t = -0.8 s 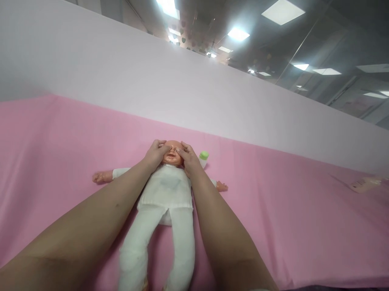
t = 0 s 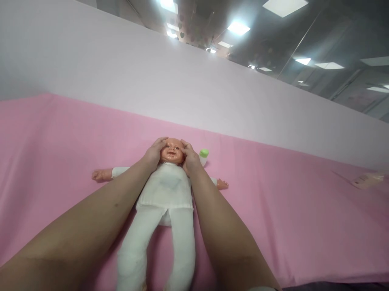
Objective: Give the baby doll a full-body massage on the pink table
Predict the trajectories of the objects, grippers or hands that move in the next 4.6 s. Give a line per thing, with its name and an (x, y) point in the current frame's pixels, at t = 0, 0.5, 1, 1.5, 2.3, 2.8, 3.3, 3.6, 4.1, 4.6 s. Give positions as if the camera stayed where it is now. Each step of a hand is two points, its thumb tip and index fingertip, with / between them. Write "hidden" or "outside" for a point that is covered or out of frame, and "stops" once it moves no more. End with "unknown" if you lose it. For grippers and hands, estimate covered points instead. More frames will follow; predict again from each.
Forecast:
left hand: (168, 143)/(169, 139) (171, 146)/(170, 141) (169, 146)/(169, 139) (172, 144)/(170, 140) (169, 155)/(168, 148) (169, 155)/(166, 146) (172, 153)/(170, 148) (173, 153)/(169, 148) (164, 147)/(168, 148) (172, 153)/(169, 151)
right hand: (180, 149)/(181, 141) (177, 145)/(181, 142) (180, 149)/(182, 142) (178, 145)/(182, 142) (171, 159)/(183, 146) (174, 158)/(181, 147) (178, 153)/(179, 154) (172, 156)/(180, 154) (184, 149)/(181, 153) (175, 155)/(181, 152)

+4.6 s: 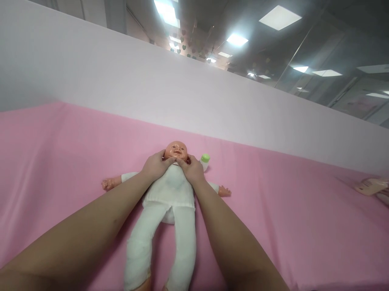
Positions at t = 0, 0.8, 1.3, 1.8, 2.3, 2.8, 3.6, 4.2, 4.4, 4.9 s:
left hand: (175, 159)/(171, 156) (176, 160)/(173, 156) (169, 154)/(171, 154) (176, 160)/(172, 156) (169, 155)/(171, 154) (176, 160)/(172, 156) (175, 160)/(170, 156) (166, 154)/(168, 159) (173, 152)/(174, 151) (202, 151)/(202, 159)
right hand: (177, 160)/(183, 158) (175, 161)/(187, 152) (182, 157)/(186, 151) (176, 161)/(182, 156) (185, 157)/(183, 158) (176, 161)/(182, 157) (177, 162)/(184, 158) (188, 156)/(184, 160) (199, 160)/(198, 153) (204, 163)/(199, 156)

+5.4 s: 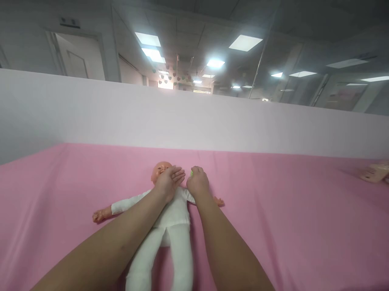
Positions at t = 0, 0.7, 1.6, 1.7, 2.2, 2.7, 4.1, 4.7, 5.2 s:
left hand: (175, 167)/(181, 170) (142, 172)/(164, 172) (139, 168)/(165, 169) (139, 168)/(165, 168) (147, 168)/(172, 170) (137, 167)/(161, 167) (157, 189)/(158, 190) (155, 192)/(158, 192) (174, 251)/(187, 225)
right hand: (193, 178)/(191, 171) (137, 223)/(145, 193) (139, 227)/(145, 195) (136, 226)/(139, 195) (144, 213)/(153, 181) (134, 240)/(136, 196) (145, 250)/(136, 244) (176, 196)/(172, 189) (183, 199)/(177, 195)

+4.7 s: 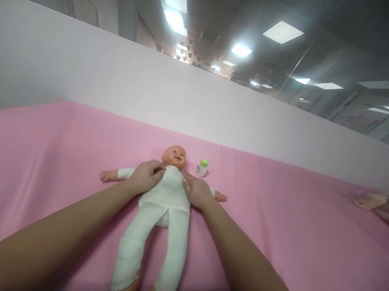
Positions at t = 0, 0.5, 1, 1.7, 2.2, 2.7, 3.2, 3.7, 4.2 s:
left hand: (164, 172)/(166, 172) (181, 231)/(195, 211) (166, 171)/(167, 169) (165, 170)/(168, 171) (179, 219)/(189, 211) (173, 186)/(180, 178) (163, 169)/(164, 172) (164, 172)/(166, 172) (180, 217)/(189, 207)
right hand: (183, 180)/(179, 173) (188, 184)/(183, 180) (182, 191)/(175, 179) (166, 198)/(165, 179) (190, 185)/(183, 182) (188, 183)/(183, 178) (147, 236)/(141, 210) (183, 184)/(177, 174) (190, 187)/(183, 181)

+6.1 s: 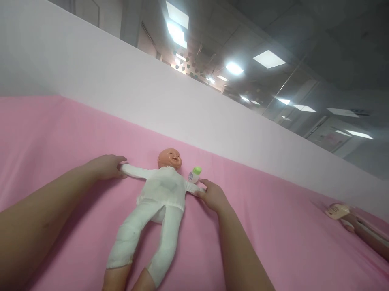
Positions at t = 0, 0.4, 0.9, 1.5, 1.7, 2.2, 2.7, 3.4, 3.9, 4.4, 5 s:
left hand: (126, 176)/(126, 167) (125, 169)/(118, 166) (127, 157)/(123, 158) (123, 158)/(119, 161) (122, 158)/(122, 160) (124, 161)/(123, 158) (122, 161)/(123, 159) (125, 157)/(121, 161) (125, 163)/(127, 158) (125, 159)/(125, 161) (126, 163)/(126, 158)
right hand: (197, 193)/(199, 182) (203, 198)/(206, 196) (211, 182)/(211, 187) (207, 182)/(209, 188) (208, 181)/(208, 188) (205, 188)/(207, 187) (207, 183)/(206, 186) (205, 185)/(206, 191) (203, 192)/(202, 186) (203, 185)/(205, 192) (205, 191)/(203, 186)

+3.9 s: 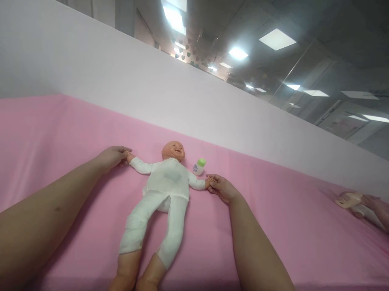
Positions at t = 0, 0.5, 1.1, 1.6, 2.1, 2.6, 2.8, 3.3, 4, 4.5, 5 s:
left hand: (130, 157)/(132, 153) (130, 154)/(130, 156) (131, 158)/(132, 153) (132, 153)/(129, 156) (129, 157)/(130, 153) (130, 154)/(129, 155) (129, 156)/(130, 154) (132, 155)/(128, 156) (140, 154)/(137, 156) (150, 158)/(143, 161) (158, 179)/(167, 172)
right hand: (208, 183)/(207, 178) (208, 177)/(210, 184) (211, 183)/(208, 178) (208, 176)/(210, 184) (209, 181)/(208, 177) (208, 176)/(209, 183) (209, 177)/(208, 180) (208, 180)/(209, 180) (211, 170)/(209, 169) (202, 175)/(209, 166) (189, 188)/(182, 179)

